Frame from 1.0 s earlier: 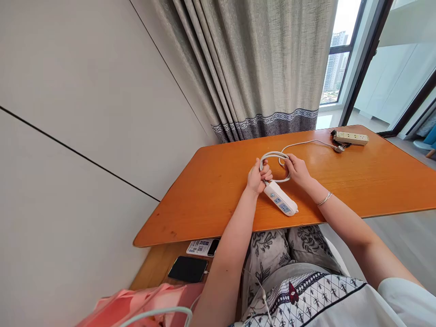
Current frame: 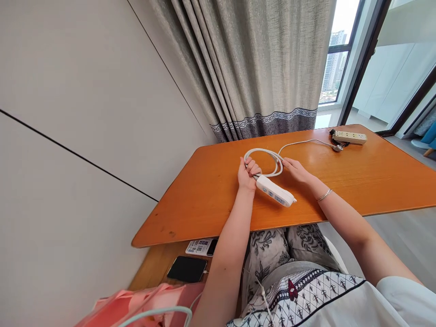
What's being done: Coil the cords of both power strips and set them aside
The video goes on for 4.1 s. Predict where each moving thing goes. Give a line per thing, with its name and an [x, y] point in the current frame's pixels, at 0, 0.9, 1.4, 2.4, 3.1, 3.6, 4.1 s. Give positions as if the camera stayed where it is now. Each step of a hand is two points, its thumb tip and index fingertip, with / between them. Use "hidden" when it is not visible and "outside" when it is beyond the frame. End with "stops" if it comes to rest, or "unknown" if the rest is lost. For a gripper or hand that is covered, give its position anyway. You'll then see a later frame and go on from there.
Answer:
white power strip with blue sockets and grey cord: [275, 190] [255, 174] [264, 179] [263, 177] [279, 203] [278, 200] [277, 200]
left hand: [241, 156]/[246, 164] [208, 161]/[218, 168] [231, 158]/[244, 168] [241, 162]/[250, 170] [251, 161]/[260, 171] [244, 157]/[256, 170] [256, 157]/[263, 161]
right hand: [281, 160]/[280, 168] [281, 167]/[277, 166] [276, 177]/[270, 172] [278, 180]/[280, 177] [278, 157]/[274, 162] [278, 156]/[273, 163] [281, 154]/[278, 162]

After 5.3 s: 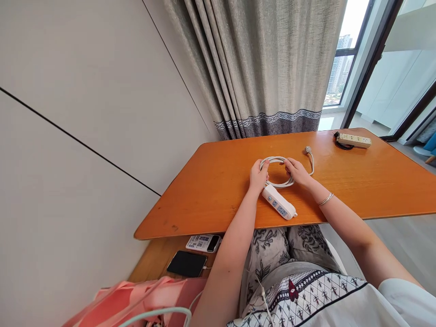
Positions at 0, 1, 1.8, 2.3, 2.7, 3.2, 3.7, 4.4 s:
white power strip with blue sockets and grey cord: [278, 201] [268, 182] [268, 183] [271, 185] [275, 190] stops
right hand: [283, 159]/[280, 166] [296, 167]/[295, 166] [287, 167]/[280, 166] [271, 183]/[273, 180] [254, 174]/[262, 176] [259, 173]/[261, 170] [277, 153]/[272, 160] [276, 150]/[281, 160]

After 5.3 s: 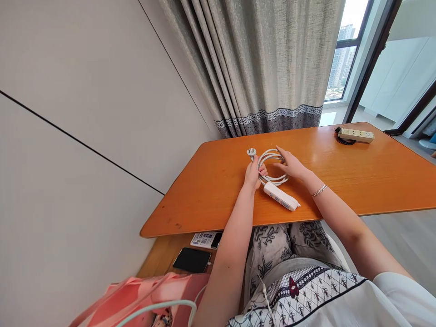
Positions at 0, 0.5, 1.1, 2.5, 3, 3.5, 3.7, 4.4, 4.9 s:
white power strip with blue sockets and grey cord: [280, 195] [280, 202] [281, 205] [271, 173] [277, 169] [282, 168] [292, 164] [368, 164] [364, 164]
left hand: [257, 150]/[262, 162] [261, 153]/[270, 157] [260, 151]/[268, 157] [249, 154]/[247, 160] [271, 159]/[263, 170] [269, 162]/[265, 161] [268, 164]/[262, 159] [277, 174]/[276, 170] [277, 175]/[277, 171]
right hand: [274, 163]/[273, 148] [276, 158]/[279, 159] [273, 163]/[274, 161] [279, 178]/[270, 167] [277, 161]/[277, 160] [284, 159]/[287, 156] [297, 157]/[298, 155] [372, 161]/[381, 164] [358, 164]/[372, 154]

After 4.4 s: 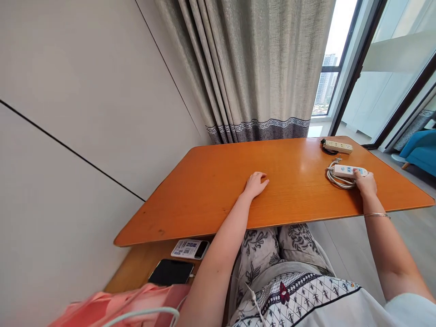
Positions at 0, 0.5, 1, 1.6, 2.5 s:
white power strip with blue sockets and grey cord: [348, 172] [345, 172] [354, 173] [361, 171] [361, 171]
right hand: [352, 170]/[360, 173] [340, 171]/[351, 163] [330, 176]/[334, 171] [311, 180]/[312, 175] [272, 182]/[272, 174]

